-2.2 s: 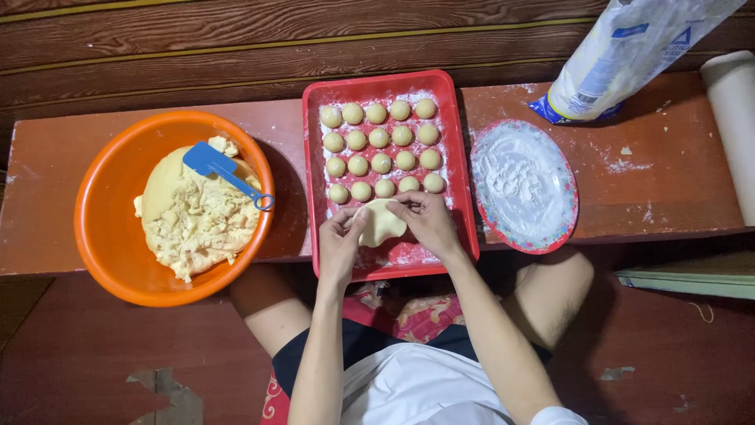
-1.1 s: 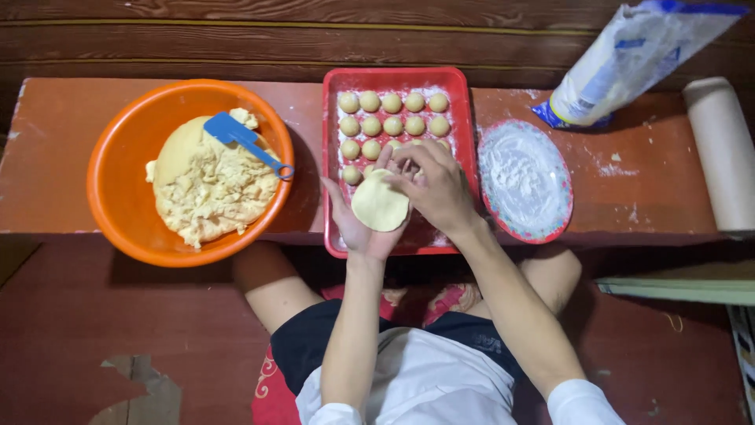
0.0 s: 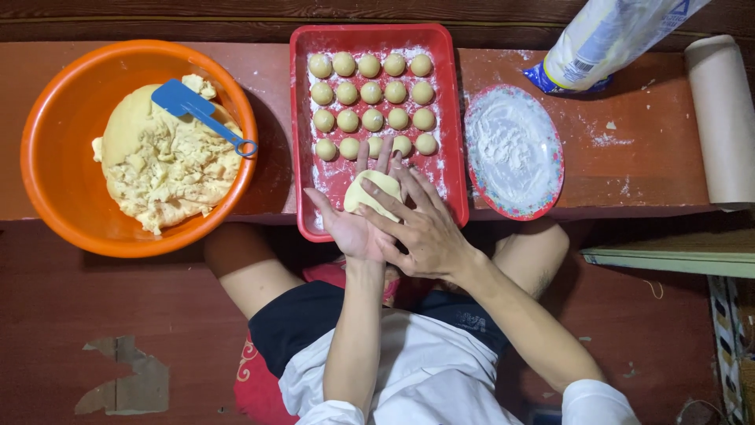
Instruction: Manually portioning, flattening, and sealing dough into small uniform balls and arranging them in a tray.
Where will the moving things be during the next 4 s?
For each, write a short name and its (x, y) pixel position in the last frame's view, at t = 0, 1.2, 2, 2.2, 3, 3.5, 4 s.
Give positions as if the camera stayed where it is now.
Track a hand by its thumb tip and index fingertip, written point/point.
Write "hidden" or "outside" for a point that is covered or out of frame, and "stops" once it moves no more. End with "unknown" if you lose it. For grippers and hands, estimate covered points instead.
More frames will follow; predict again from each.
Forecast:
small piece of pale yellow dough: (373, 196) (371, 199) (368, 194) (365, 192) (371, 214) (367, 213) (390, 235)
left hand: (306, 189)/(366, 142) (294, 189)/(367, 136) (304, 179)/(367, 140) (300, 172)/(370, 143) (301, 176)/(403, 160) (309, 180)/(396, 167) (330, 189)/(407, 205)
right hand: (374, 234)/(359, 209) (398, 210)/(405, 173) (391, 200)/(388, 171) (373, 221)/(370, 179) (388, 203)/(377, 182) (379, 235)/(366, 195) (388, 223)/(374, 213)

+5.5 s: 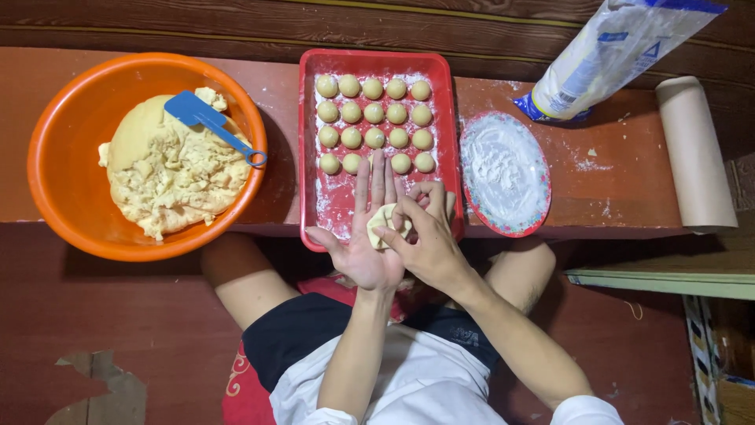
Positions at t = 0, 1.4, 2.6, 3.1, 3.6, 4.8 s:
small piece of pale yellow dough: (388, 226) (379, 230) (368, 237) (370, 236) (378, 243) (392, 256)
left hand: (303, 237)/(365, 162) (301, 233)/(347, 170) (289, 251)/(325, 178) (303, 229)/(351, 172) (320, 205)/(379, 172) (346, 200)/(407, 187)
right hand: (377, 231)/(399, 225) (374, 242)/(395, 221) (393, 244)/(384, 213) (380, 265)/(362, 237) (395, 266)/(373, 226) (398, 252)/(389, 226)

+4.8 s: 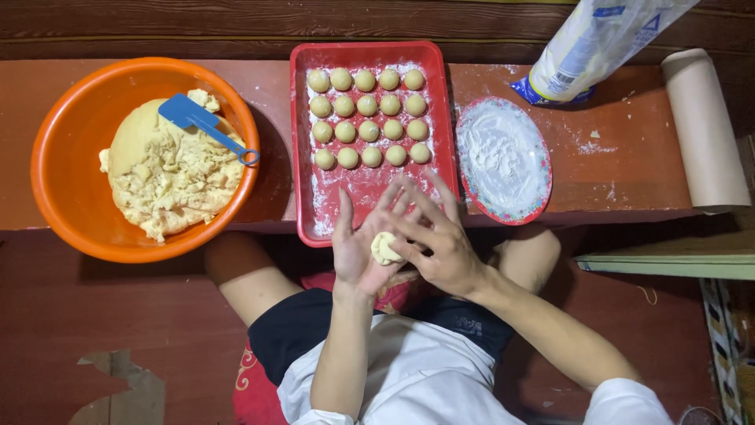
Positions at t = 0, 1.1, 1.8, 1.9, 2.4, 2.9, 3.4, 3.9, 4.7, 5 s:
small piece of pale yellow dough: (386, 248) (380, 233) (384, 234) (386, 236) (391, 229) (377, 232) (396, 216) (387, 206) (396, 195) (394, 204)
left hand: (339, 193)/(401, 178) (336, 197)/(371, 170) (336, 193)/(375, 173) (334, 195)/(375, 175) (309, 209)/(358, 164) (316, 206)/(361, 168) (318, 213)/(364, 164) (388, 217)/(380, 188) (391, 205)/(387, 180) (341, 207)/(377, 171)
right hand: (392, 243)/(381, 218) (386, 258)/(380, 230) (383, 252)/(375, 231) (386, 257)/(374, 235) (392, 233)/(394, 210) (382, 252)/(366, 228) (404, 212)/(395, 204) (395, 216)/(392, 200) (401, 195)/(403, 167) (402, 191)/(391, 184)

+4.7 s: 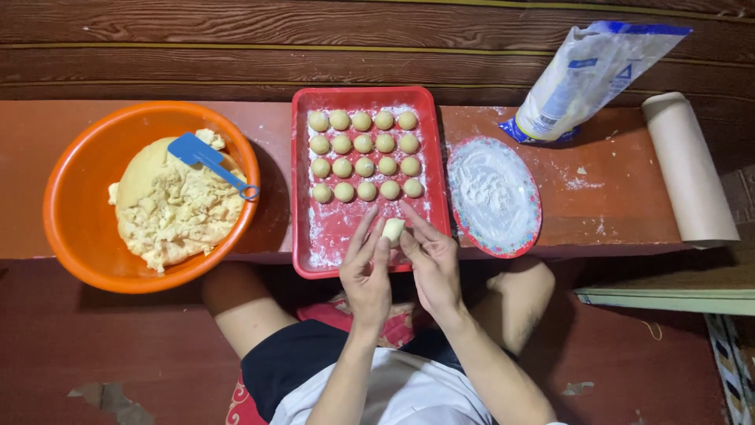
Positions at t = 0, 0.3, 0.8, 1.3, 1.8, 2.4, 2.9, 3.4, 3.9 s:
small piece of pale yellow dough: (394, 231) (393, 240) (388, 256) hidden hidden hidden hidden hidden (331, 267)
left hand: (390, 241)/(385, 218) (342, 243)/(377, 209) (334, 230)/(357, 183) (329, 231)/(354, 178) (341, 255)/(332, 205) (303, 264)/(329, 232) (293, 254)/(334, 209) (303, 260)/(362, 225) (269, 234)/(299, 185)
right hand: (399, 231)/(401, 204) (400, 227)/(390, 220) (402, 257)/(385, 202) (388, 260)/(352, 193) (353, 307)/(331, 229) (332, 336)/(311, 246) (323, 352)/(301, 265) (337, 316)/(317, 232) (325, 294)/(321, 249)

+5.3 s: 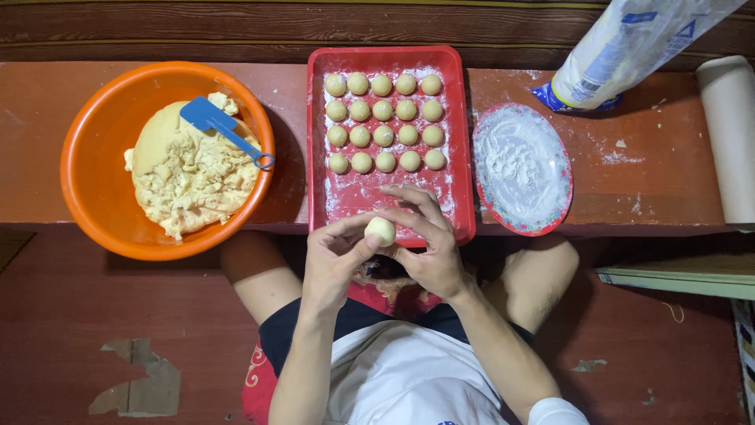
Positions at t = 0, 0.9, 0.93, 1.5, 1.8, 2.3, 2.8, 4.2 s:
small piece of pale yellow dough: (380, 233) (410, 233) (404, 239) hidden hidden hidden (377, 220) (398, 227)
left hand: (383, 240)/(381, 216) (384, 234)/(392, 201) (376, 229)/(384, 189) (341, 233)/(378, 194) (312, 227)/(373, 197) (329, 211)/(409, 176) (343, 185)/(366, 145) (400, 232)/(406, 221)
right hand: (369, 246)/(376, 213) (414, 205)/(411, 177) (414, 207)/(409, 178) (357, 282)/(341, 195) (338, 319)/(318, 235) (368, 260)/(363, 174) (373, 246)/(368, 199) (391, 241)/(395, 208)

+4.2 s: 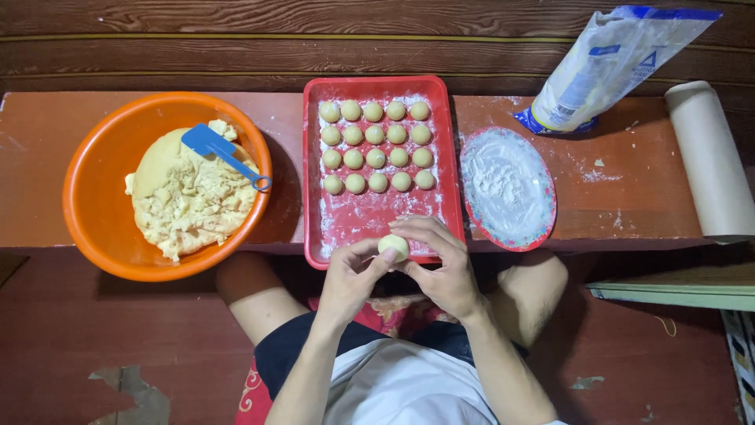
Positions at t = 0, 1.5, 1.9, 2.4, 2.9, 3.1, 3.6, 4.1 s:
left hand: (395, 253)/(401, 243) (399, 256)/(400, 239) (376, 247)/(397, 244) (392, 257)/(394, 238) (393, 255)/(396, 240) (401, 259)/(403, 243) (393, 257)/(390, 240) (379, 250)/(385, 240)

